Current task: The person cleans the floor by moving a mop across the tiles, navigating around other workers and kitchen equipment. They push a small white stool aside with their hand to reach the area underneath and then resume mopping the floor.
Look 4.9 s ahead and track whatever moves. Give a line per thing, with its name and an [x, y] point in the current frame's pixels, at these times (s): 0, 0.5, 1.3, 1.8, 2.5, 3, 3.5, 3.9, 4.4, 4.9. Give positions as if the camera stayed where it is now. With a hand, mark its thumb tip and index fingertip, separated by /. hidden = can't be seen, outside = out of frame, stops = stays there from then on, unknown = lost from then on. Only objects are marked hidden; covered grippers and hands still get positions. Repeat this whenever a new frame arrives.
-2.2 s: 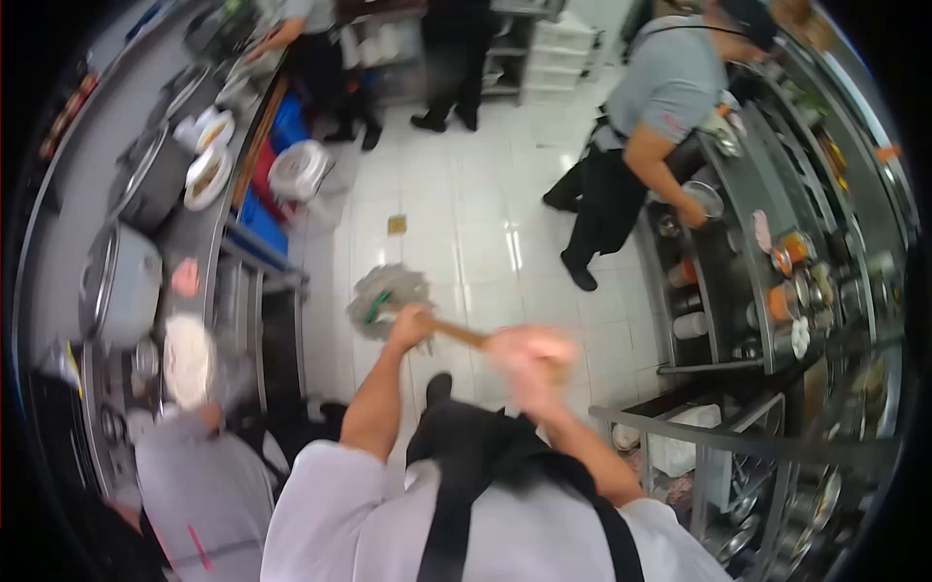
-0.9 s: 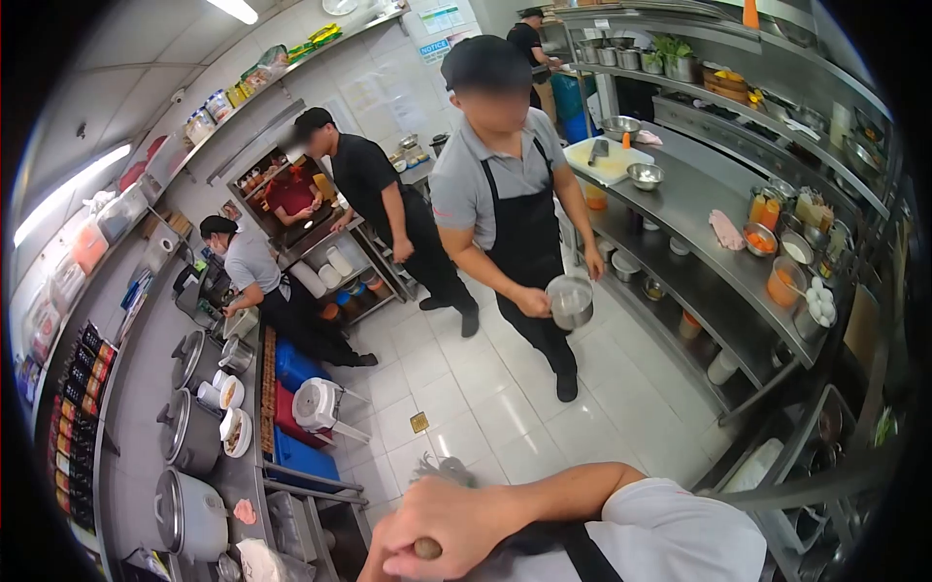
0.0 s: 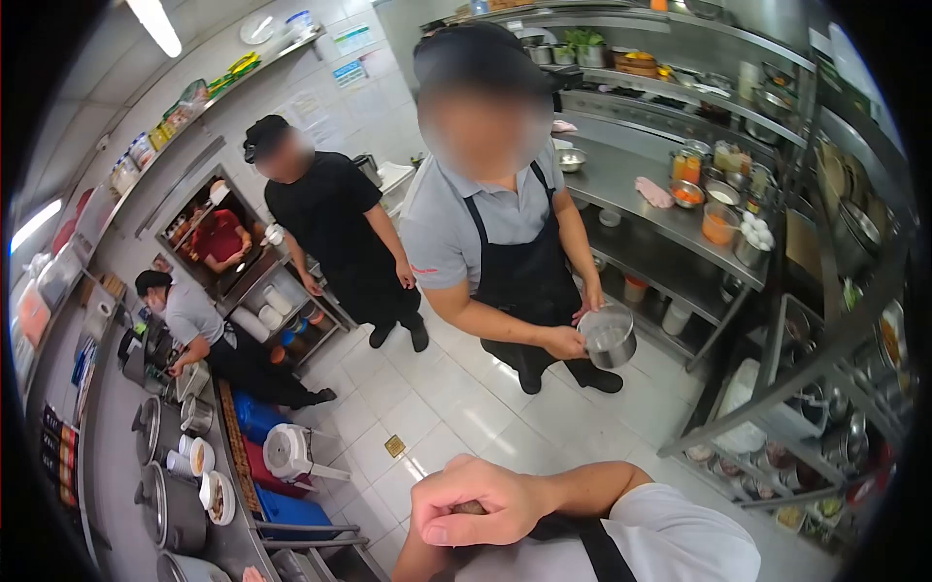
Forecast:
string mop with wooden handle: [469, 509] [436, 526] [420, 570] outside outside outside [460, 559] [495, 542] [630, 560] [727, 544]
left hand: [485, 495]/[482, 486] [483, 546]/[484, 536] [486, 559]/[490, 545] [501, 566]/[508, 549] outside/[540, 566] outside [537, 562]/[552, 548] [515, 543]/[517, 532] [609, 566]/[614, 561] outside/[688, 579]
right hand: [430, 538]/[441, 540] outside outside outside outside outside outside outside outside unknown

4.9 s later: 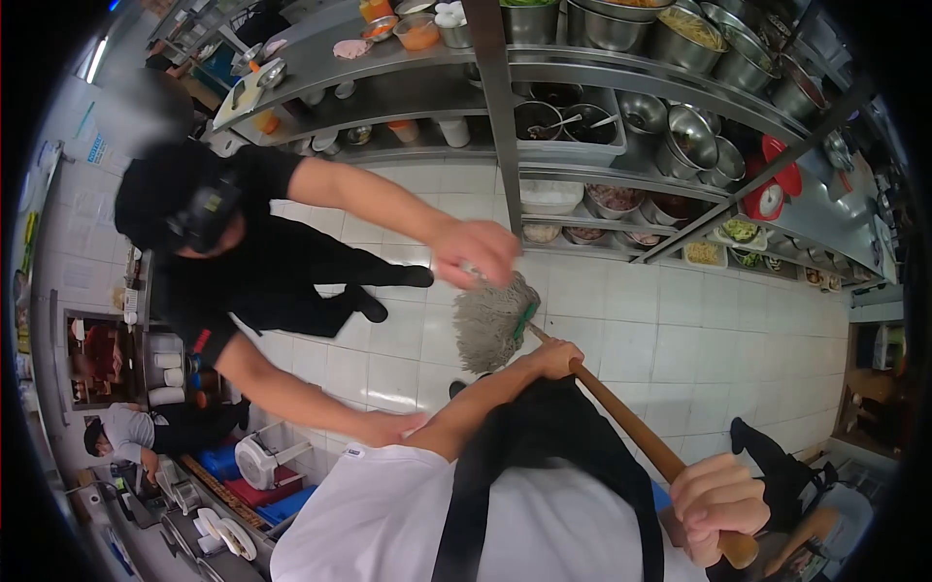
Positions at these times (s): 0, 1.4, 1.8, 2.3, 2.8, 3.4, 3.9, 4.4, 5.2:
string mop with wooden handle: [521, 322] [322, 205] [265, 158] [315, 161] [381, 160] [281, 132] [245, 172] [266, 225] [225, 290]
left hand: [581, 371]/[571, 367] [395, 321]/[398, 326] [343, 265]/[347, 269] [407, 206]/[409, 186] [495, 236]/[493, 236] [364, 147]/[369, 141] [297, 208]/[297, 200] [374, 245]/[374, 242] [295, 248]/[297, 247]
right hand: [692, 527]/[699, 516] [391, 209]/[388, 205] [323, 176]/[318, 177] [379, 181]/[370, 180] [360, 104]/[396, 150] [299, 55]/[304, 71] [260, 166]/[260, 167] [241, 186]/[265, 202] [157, 187]/[174, 205]

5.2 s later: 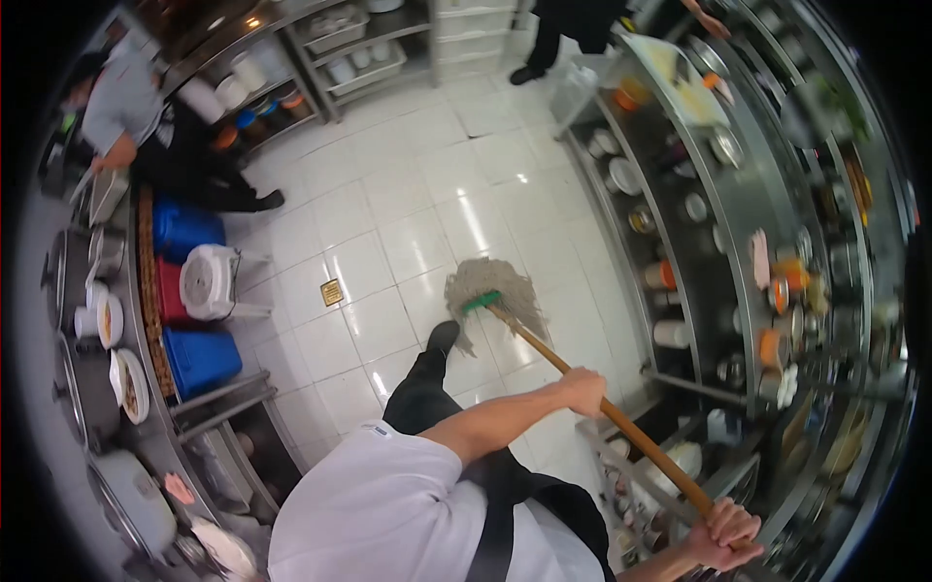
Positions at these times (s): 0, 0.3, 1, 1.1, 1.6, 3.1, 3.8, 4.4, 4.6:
string mop with wooden handle: [486, 303] [367, 181] [372, 263] [392, 327] [465, 511] outside [262, 541] [381, 568] [425, 562]
left hand: [596, 412]/[591, 402] [443, 230]/[431, 214] [386, 482]/[387, 490] [399, 470]/[396, 478] [572, 507]/[567, 498] [489, 553]/[481, 546] [318, 492]/[315, 491] [456, 530]/[457, 529] [504, 527]/[497, 519]
right hand: [760, 546]/[729, 538] [569, 260]/[559, 268] [518, 367]/[516, 369] [560, 437]/[559, 436] outside outside outside outside outside

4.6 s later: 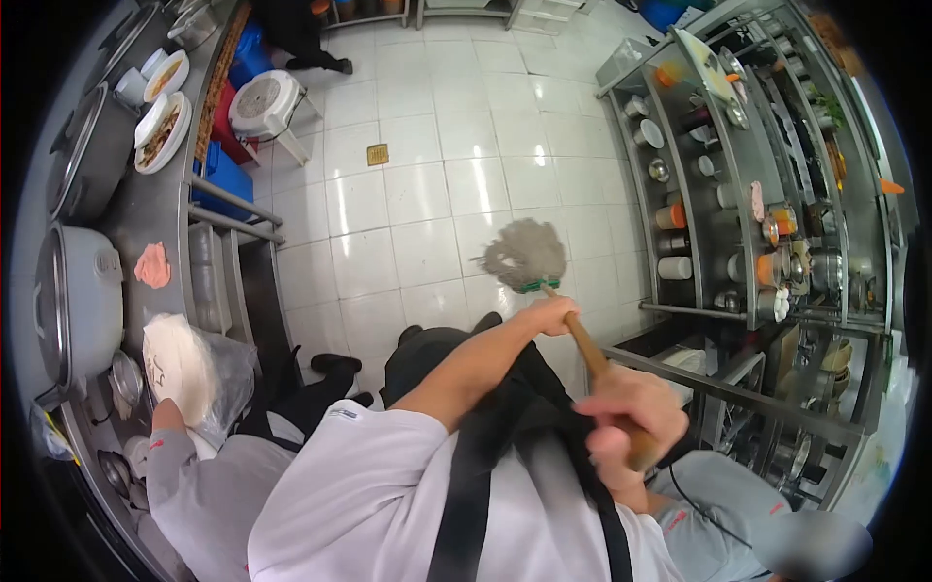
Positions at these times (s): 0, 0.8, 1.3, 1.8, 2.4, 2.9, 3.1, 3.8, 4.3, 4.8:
string mop with wooden handle: [542, 285] [338, 373] [448, 390] [639, 381] [613, 396] [503, 401] [478, 393] [685, 433] [714, 386] [718, 315]
left hand: [574, 332]/[565, 325] [457, 358]/[453, 355] [474, 350]/[469, 355] [654, 361]/[651, 361] [657, 395]/[655, 391] [517, 382]/[512, 370] [492, 386]/[478, 361] [671, 431]/[667, 426] [689, 405]/[689, 399] [699, 340]/[699, 335]
right hand: [582, 451]/[588, 413] [671, 507]/[644, 483] [658, 461]/[649, 453] [778, 472]/[767, 465] [772, 495]/[762, 490] [653, 512]/[643, 506] [606, 504]/[603, 504] [764, 516]/[755, 508] [785, 478]/[776, 473] [800, 396]/[793, 390]

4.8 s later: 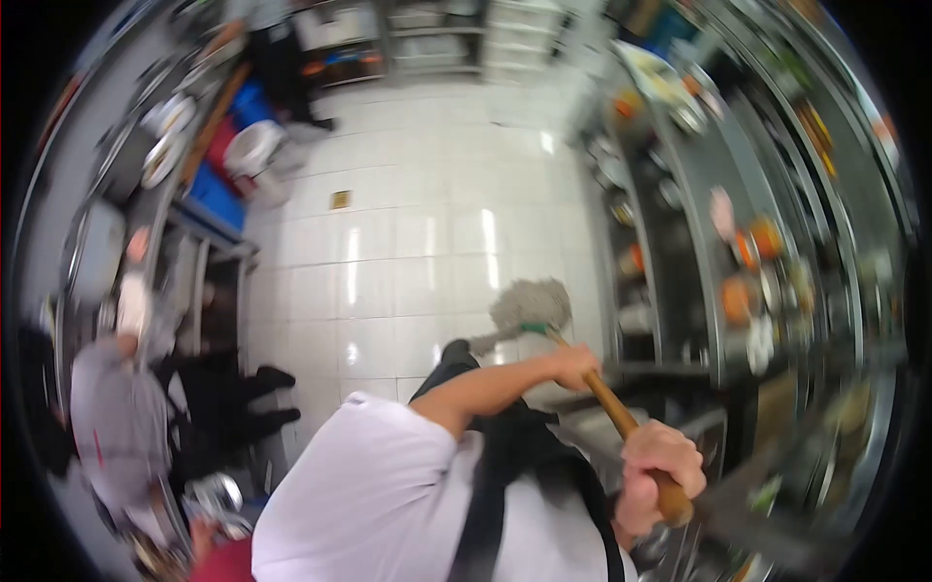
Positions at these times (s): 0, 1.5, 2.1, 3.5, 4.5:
string mop with wooden handle: [540, 327] [547, 380] [506, 396] [447, 485] [576, 472]
left hand: [585, 385]/[585, 378] [591, 393]/[589, 387] [595, 418]/[590, 407] [530, 435]/[522, 427] [528, 445]/[531, 436]
right hand: [638, 478]/[633, 462] [619, 521]/[630, 507] [642, 549]/[638, 531] outside outside

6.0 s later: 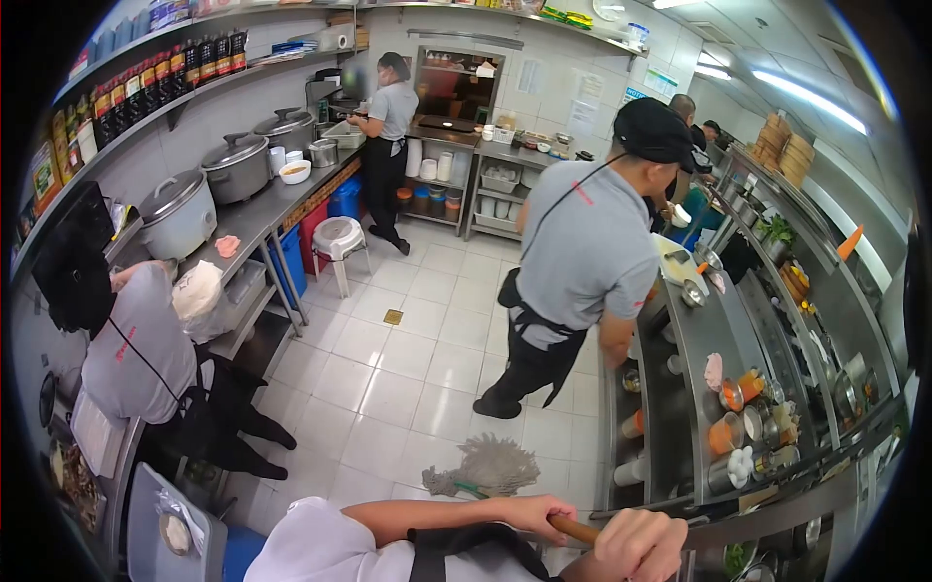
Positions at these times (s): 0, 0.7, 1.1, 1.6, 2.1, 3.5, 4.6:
string mop with wooden handle: [473, 487] [422, 481] [370, 474] [317, 471] outside [254, 492] outside
left hand: [562, 544]/[567, 535] [486, 576]/[492, 569] [447, 552]/[447, 542] [398, 525]/[396, 500] outside [329, 554]/[331, 549] outside

